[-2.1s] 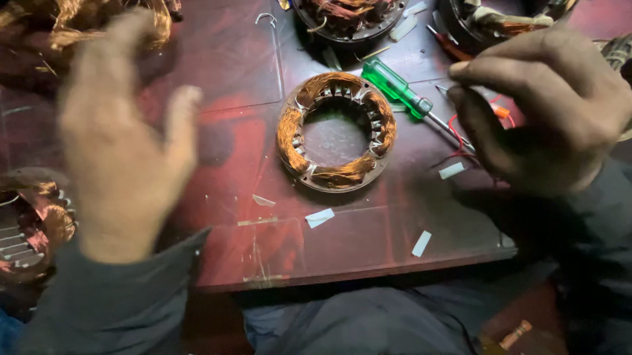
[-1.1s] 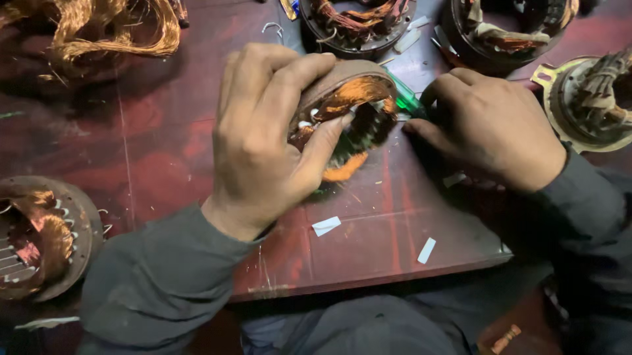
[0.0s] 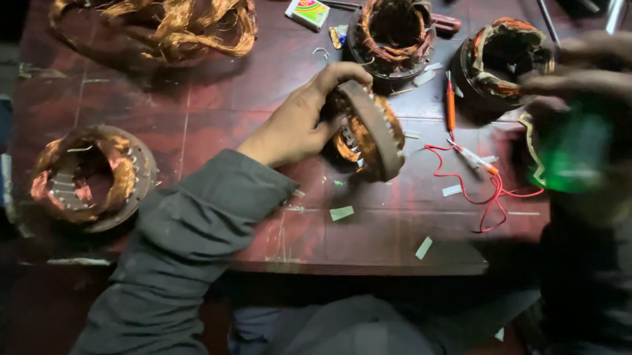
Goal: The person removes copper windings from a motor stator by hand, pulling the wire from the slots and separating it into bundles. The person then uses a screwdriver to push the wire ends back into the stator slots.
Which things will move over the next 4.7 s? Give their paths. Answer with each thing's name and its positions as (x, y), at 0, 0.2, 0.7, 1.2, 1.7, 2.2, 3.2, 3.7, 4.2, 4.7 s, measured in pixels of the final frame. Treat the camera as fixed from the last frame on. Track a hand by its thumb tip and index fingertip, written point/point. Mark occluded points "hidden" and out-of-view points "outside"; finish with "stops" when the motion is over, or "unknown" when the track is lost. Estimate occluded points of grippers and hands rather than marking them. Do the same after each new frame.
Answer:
copper-wound motor stator ring: (367, 130) (359, 142) (342, 126) (344, 140) (350, 143) (344, 137) (343, 125) (343, 123) stops
green-handled screwdriver: (576, 148) (509, 97) (496, 109) (438, 150) (400, 147) (413, 136) (489, 120) (486, 112) (483, 116) (479, 102)
left hand: (342, 122)/(369, 73) (348, 139)/(375, 90) (363, 119)/(364, 81) (359, 95)/(373, 89) (369, 114)/(390, 85) (353, 93)/(374, 83) (365, 114)/(367, 74) (364, 109)/(367, 75) (366, 111)/(365, 86) (363, 113)/(363, 87)
right hand: (521, 131)/(514, 83) (524, 123)/(502, 76) (488, 121)/(550, 23) (416, 122)/(421, 109) (378, 145)/(383, 113) (389, 135)/(398, 103) (407, 137)/(384, 98) (389, 137)/(374, 94) (404, 137)/(374, 99) (409, 134)/(374, 100)

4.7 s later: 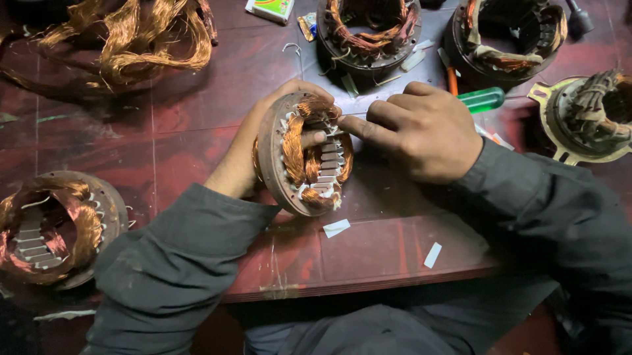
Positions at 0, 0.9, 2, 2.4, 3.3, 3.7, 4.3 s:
copper-wound motor stator ring: (303, 154) (301, 152) (297, 156) (298, 160) (309, 168) (306, 169) (317, 164)
green-handled screwdriver: (464, 104) (459, 98) (477, 99) (479, 109) (434, 116) stops
left hand: (329, 138)/(327, 106) (326, 138)/(325, 106) (322, 140)/(323, 108) (323, 142)/(324, 108) (325, 141)/(339, 97) (320, 138)/(338, 106) (315, 121)/(336, 92)
right hand: (390, 146)/(344, 116) (383, 140)/(338, 118) (397, 139)/(358, 114) (391, 140)/(368, 113) (366, 170)/(343, 136) (358, 166)/(341, 138) (379, 138)/(388, 126)

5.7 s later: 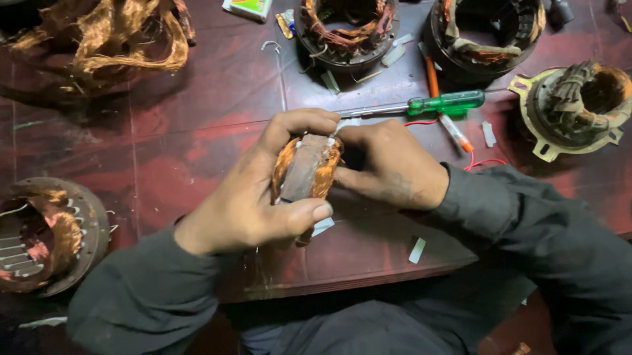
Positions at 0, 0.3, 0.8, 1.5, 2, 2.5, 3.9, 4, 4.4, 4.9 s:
copper-wound motor stator ring: (307, 175) (304, 159) (301, 161) (289, 161) (289, 163) (291, 161) (296, 161) stops
green-handled screwdriver: (415, 106) (415, 106) (415, 106) (415, 106) (415, 106) (415, 106) (455, 148) (456, 148) (463, 152) (468, 154)
left hand: (322, 213)/(326, 124) (326, 174)/(316, 110) (319, 177)/(325, 107) (283, 150)/(312, 96) (296, 152)/(312, 94) (292, 150)/(312, 94) (299, 140)/(296, 96) (305, 143)/(301, 99) (304, 143)/(302, 95) (310, 146)/(308, 94)
right hand: (333, 177)/(329, 151) (324, 186)/(336, 177) (332, 169)/(336, 117) (318, 146)/(327, 111) (326, 136)/(336, 118) (333, 130)/(331, 112) (371, 179)/(324, 149) (373, 175)/(324, 146) (372, 180)/(325, 144) (360, 187)/(328, 145)

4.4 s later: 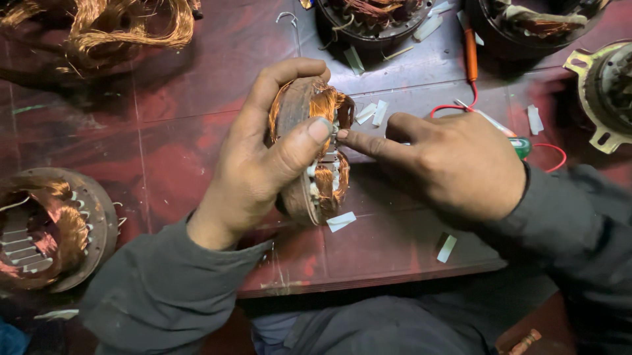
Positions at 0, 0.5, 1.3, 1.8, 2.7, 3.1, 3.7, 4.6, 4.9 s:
copper-wound motor stator ring: (311, 151) (316, 151) (311, 149) (310, 148) (326, 145) (322, 140) (320, 141) (336, 137) (328, 134)
green-handled screwdriver: (513, 147) (521, 150) (512, 166) (514, 174) (528, 168) (527, 166) (527, 171) (533, 149) (527, 151)
left hand: (320, 132)/(318, 73) (328, 136)/(326, 72) (319, 136)/(280, 63) (301, 144)/(310, 148) (333, 122)/(315, 161) (328, 115)/(311, 164) (322, 116)/(312, 156) (358, 115)/(322, 149) (342, 109)/(314, 149)
right hand: (392, 172)/(341, 131) (380, 180)/(345, 131) (381, 178)/(348, 134) (377, 191)/(348, 137) (386, 185)/(352, 137) (392, 179)/(352, 129) (404, 179)/(357, 136) (392, 179)/(361, 137) (411, 173)/(360, 135)

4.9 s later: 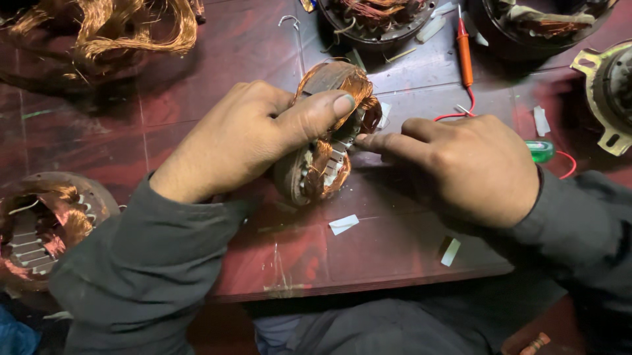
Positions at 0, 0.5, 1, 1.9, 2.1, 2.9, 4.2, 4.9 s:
copper-wound motor stator ring: (327, 135) (325, 131) (325, 130) (333, 131) (336, 130) (344, 134) (368, 130) (342, 114)
green-handled screwdriver: (532, 151) (530, 148) (524, 151) (456, 93) (500, 121) stops
left hand: (340, 109)/(314, 149) (332, 103)/(311, 152) (328, 98)/(309, 153) (343, 101)/(317, 152) (347, 102)/(323, 148) (375, 109)/(338, 161) (419, 173)/(329, 28) (334, 60)/(335, 27)
right hand: (413, 173)/(361, 135) (410, 170)/(360, 136) (401, 168)/(359, 133) (418, 87)/(414, 71) (423, 105)/(427, 83) (383, 156)/(375, 136) (433, 74)/(443, 59) (367, 95)/(383, 81)

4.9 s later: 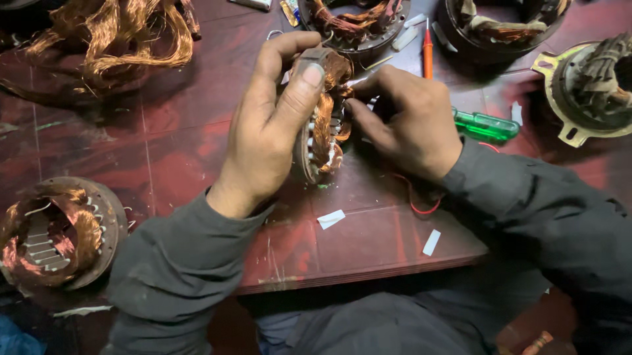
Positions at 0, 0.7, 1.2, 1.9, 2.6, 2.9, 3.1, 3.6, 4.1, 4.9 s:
copper-wound motor stator ring: (322, 116) (320, 120) (330, 121) (330, 124) (324, 115) (326, 119) (327, 121) (332, 122) (334, 124) (328, 145)
left hand: (314, 73)/(316, 46) (309, 80)/(307, 50) (337, 94)/(320, 53) (350, 107)/(314, 59) (302, 73)/(296, 57) (313, 88)/(304, 62) (331, 102)/(309, 63) (348, 124)/(319, 64) (351, 133)/(334, 91) (361, 163)/(353, 130)
right hand: (350, 103)/(363, 90) (346, 110)/(354, 93) (349, 134)/(352, 99) (357, 134)/(358, 102) (365, 140)/(350, 118) (350, 133)/(365, 98) (358, 141)/(372, 124) (361, 144)/(388, 133) (359, 149)/(393, 125) (369, 115)/(377, 97)

